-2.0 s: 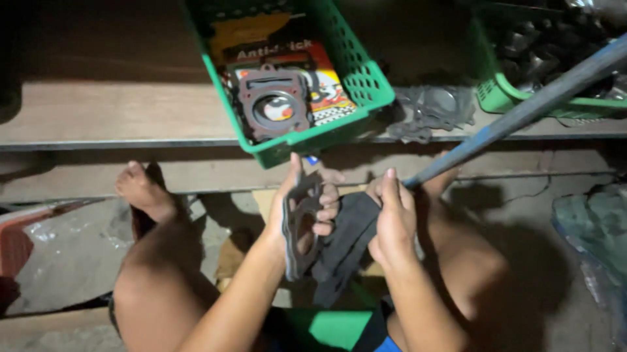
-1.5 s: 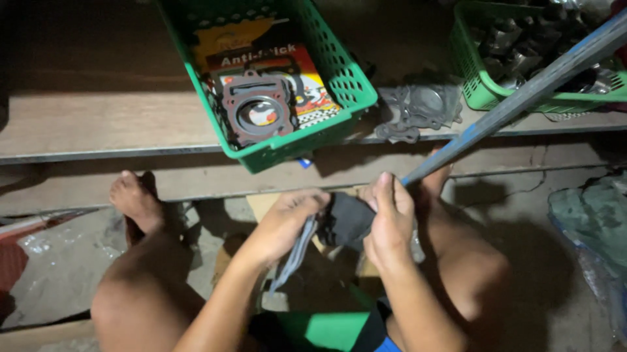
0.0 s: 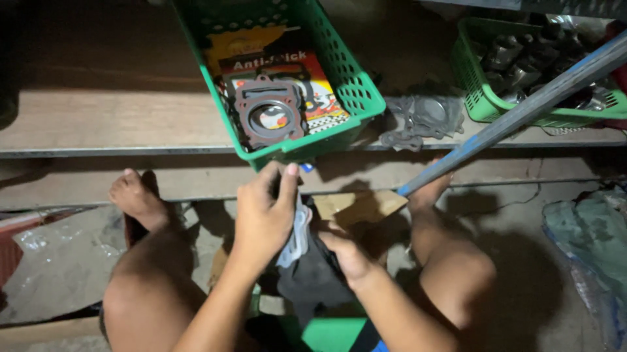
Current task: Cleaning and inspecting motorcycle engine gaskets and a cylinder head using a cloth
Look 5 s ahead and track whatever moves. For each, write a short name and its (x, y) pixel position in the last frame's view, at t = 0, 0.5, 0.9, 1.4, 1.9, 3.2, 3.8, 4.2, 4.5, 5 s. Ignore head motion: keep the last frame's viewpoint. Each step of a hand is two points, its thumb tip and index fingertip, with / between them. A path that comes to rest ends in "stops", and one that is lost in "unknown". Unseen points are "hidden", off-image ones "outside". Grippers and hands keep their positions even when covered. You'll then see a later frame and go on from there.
dark grey cloth: (313, 276) (318, 278) (322, 248) (327, 234) (329, 237) (342, 213) (354, 197) (334, 212) (339, 212) (348, 200)
grey cylinder head gasket: hidden hidden hidden (316, 187) (330, 180) (346, 172) (345, 177) (331, 190) (356, 174) (359, 174)
silver metal gasket stack: (297, 235) (310, 232) (314, 196) (302, 194) (298, 207) (281, 223) (296, 250) (292, 253) (288, 253) (301, 248)
left hand: (294, 168)/(296, 190) (308, 179)/(322, 175) (334, 210)/(328, 164) (320, 199)/(325, 178) (312, 197)/(306, 169) (298, 172)/(309, 184) (313, 192)/(310, 200) (313, 198)/(304, 206) (316, 205)/(316, 197) (318, 199)/(323, 195)
right hand: (318, 233)/(307, 231) (325, 226)/(302, 232) (327, 205)/(316, 209) (326, 197)/(325, 206) (320, 211)/(320, 213) (341, 191)/(337, 188) (321, 209)/(327, 206) (321, 214)/(329, 195) (347, 197)/(351, 175) (335, 201)/(337, 185)

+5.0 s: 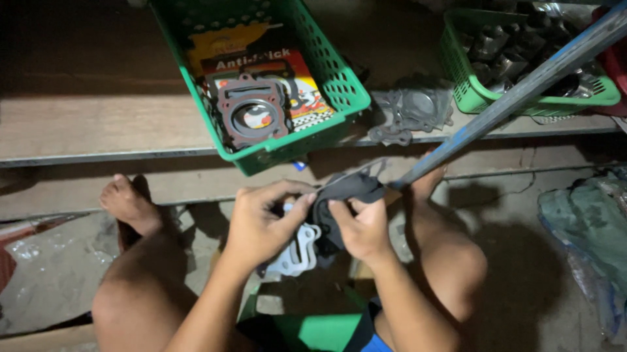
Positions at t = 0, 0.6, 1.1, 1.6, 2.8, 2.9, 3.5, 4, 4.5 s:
dark grey cloth: (341, 200) (334, 201) (337, 196) (328, 212) (325, 210) (322, 210) (341, 205) (329, 206) (339, 205)
grey cylinder head gasket: (351, 175) (327, 183) (336, 178) (317, 203) (320, 190) (322, 181) (348, 166) (333, 190) (348, 175)
left hand: (310, 201)/(315, 197) (310, 197)/(312, 189) (310, 197)/(315, 193) (310, 209)/(311, 206) (302, 192)/(306, 194) (310, 189)/(310, 178) (313, 203)/(314, 201) (305, 200)/(305, 199) (307, 198)/(312, 195)
right hand: (328, 202)/(330, 186) (317, 220)/(320, 199) (327, 199)/(328, 184) (317, 216)/(312, 190) (312, 216)/(308, 196) (312, 217)/(309, 195) (347, 184)/(346, 172) (320, 217)/(321, 191) (343, 192)/(343, 175)

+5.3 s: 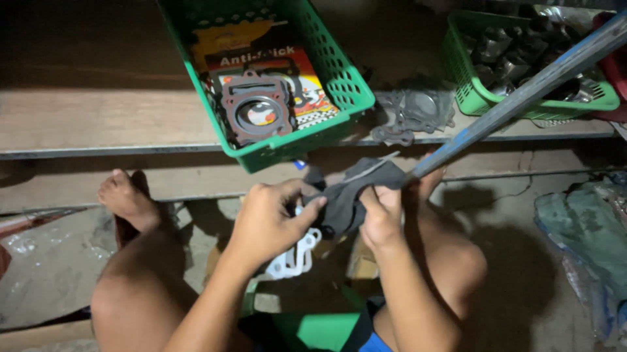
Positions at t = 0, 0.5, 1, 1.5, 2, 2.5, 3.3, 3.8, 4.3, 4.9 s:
dark grey cloth: (353, 194) (352, 206) (348, 196) (344, 193) (343, 193) (336, 196) (332, 197) (367, 168) (332, 162) (332, 192)
grey cylinder head gasket: (361, 172) (352, 173) (352, 178) (339, 179) (345, 176) (346, 170) (333, 179) (319, 161) (312, 182) (319, 205)
silver metal gasket stack: (294, 254) (291, 250) (296, 247) (297, 244) (295, 246) (292, 245) (297, 246) (283, 233) (289, 241) (280, 248)
left hand: (315, 209)/(310, 203) (314, 198)/(305, 185) (306, 201)/(315, 188) (308, 196)/(308, 176) (307, 195)/(312, 189) (309, 195)/(313, 179) (310, 198)/(312, 193) (286, 174)/(284, 169) (296, 187)/(292, 175) (299, 198)/(292, 193)
right hand: (363, 184)/(371, 161) (369, 187)/(368, 178) (356, 190)/(358, 173) (328, 193)/(320, 197) (330, 193)/(328, 178) (331, 199)/(332, 172) (328, 203)/(325, 179) (369, 174)/(382, 142) (334, 200)/(328, 179) (333, 198)/(345, 207)

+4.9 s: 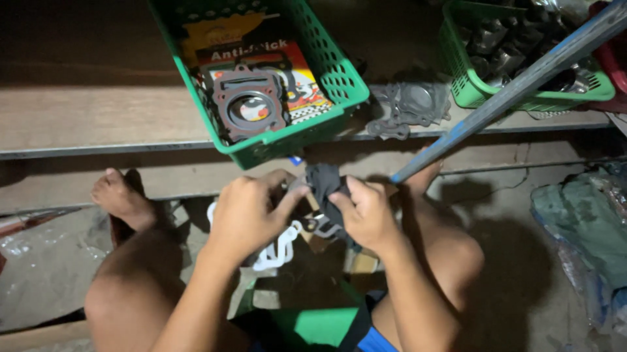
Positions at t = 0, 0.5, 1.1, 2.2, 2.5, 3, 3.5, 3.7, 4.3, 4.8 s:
dark grey cloth: (328, 191) (335, 201) (341, 219) (347, 205) (353, 206) (346, 210) (350, 207) (344, 235) (330, 228) (324, 196)
grey cylinder head gasket: (315, 203) (310, 188) (304, 171) (323, 197) (307, 188) (320, 188) (296, 179) (290, 182) (285, 182) (307, 121)
silver metal gasket stack: (276, 247) (279, 242) (267, 243) (264, 254) (269, 245) (273, 245) (252, 238) (250, 236) (252, 234) (271, 235)
left hand: (295, 197)/(289, 192) (291, 181)/(283, 186) (276, 167)/(265, 192) (303, 193)/(294, 199) (286, 174)/(279, 194) (300, 180)/(282, 209) (272, 167)/(258, 200) (266, 165)/(256, 198) (262, 160)/(260, 182) (290, 183)/(257, 144)
right hand: (329, 197)/(341, 206) (332, 188)/(332, 181) (352, 177)/(353, 167) (342, 174)/(348, 193) (366, 159)/(364, 169) (348, 168)/(348, 182) (327, 205)/(344, 182) (328, 201)/(326, 204) (324, 207)/(325, 185) (339, 172)/(342, 149)

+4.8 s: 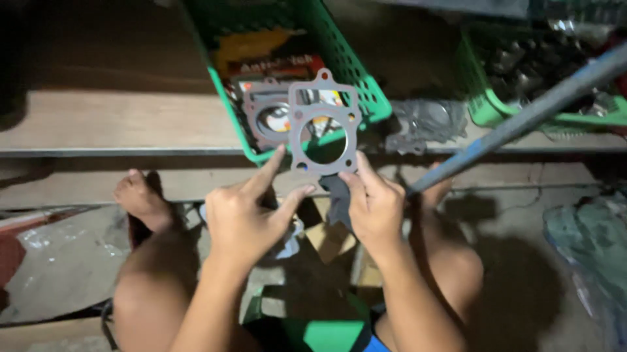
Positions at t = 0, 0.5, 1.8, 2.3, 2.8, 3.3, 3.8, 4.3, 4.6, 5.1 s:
dark grey cloth: (338, 200) (309, 195) (369, 243) (375, 238) (366, 229) (388, 200) (347, 197) (348, 206) (356, 206) (354, 197)
grey cylinder head gasket: (324, 127) (276, 109) (281, 111) stops
grey cylinder head gasket: hidden hidden (344, 206) (352, 198) (346, 179) (332, 184) (317, 182) (315, 181) (324, 183) (343, 196)
silver metal gasket stack: (286, 238) (263, 211) (321, 227) (316, 205) (309, 250) (323, 253) (321, 258) (318, 256) (323, 256) (309, 266)
left hand: (306, 187)/(276, 148) (265, 149)/(248, 132) (359, 256)/(339, 168) (334, 232)/(321, 162) (322, 188)/(329, 202) (343, 204)/(338, 209) (332, 219)/(327, 213) (331, 210)/(325, 208) (338, 214)/(331, 215) (339, 207)/(328, 239)
right hand: (353, 178)/(357, 155) (296, 143)/(305, 121) (359, 199)/(352, 208) (383, 191)/(372, 199) (375, 180)/(367, 188) (418, 156)/(432, 160) (353, 193)/(351, 174) (348, 195)/(346, 176) (369, 179)/(360, 193) (361, 182)/(352, 176)

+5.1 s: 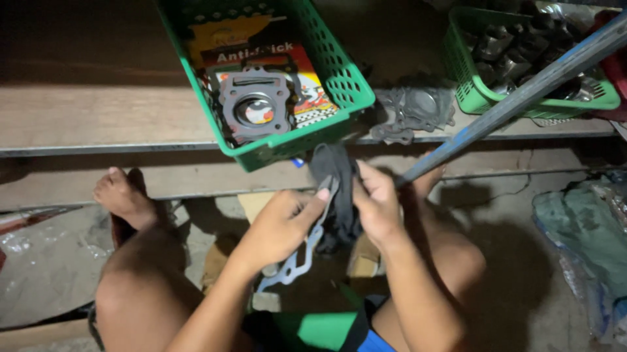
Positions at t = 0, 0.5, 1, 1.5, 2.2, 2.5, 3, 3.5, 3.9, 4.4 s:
dark grey cloth: (338, 191) (345, 216) (338, 210) (339, 215) (341, 210) (349, 207) (340, 210) (342, 208) (338, 208) (339, 213)
grey cylinder head gasket: (326, 191) (322, 214) (315, 213) (313, 217) (312, 213) (305, 207) (311, 213) (312, 216) (306, 212) (303, 212)
silver metal gasket stack: (292, 262) (275, 260) (266, 254) (264, 254) (260, 254) (253, 249) (257, 254) (260, 255) (255, 252) (253, 251)
left hand: (321, 202)/(312, 234) (327, 200)/(306, 241) (319, 192)/(303, 230) (314, 194)/(300, 230) (313, 190)/(301, 221) (297, 184)/(291, 218) (307, 193)/(296, 212) (309, 195)/(300, 214) (305, 189)/(296, 209) (301, 190)/(292, 206)
right hand: (344, 176)/(335, 170) (344, 175)/(345, 198) (330, 185)/(334, 187) (322, 196)/(334, 198) (334, 188)/(341, 200) (360, 182)/(360, 177) (332, 187)/(332, 199) (329, 192)/(336, 197) (322, 198)/(331, 195) (316, 205)/(331, 202)

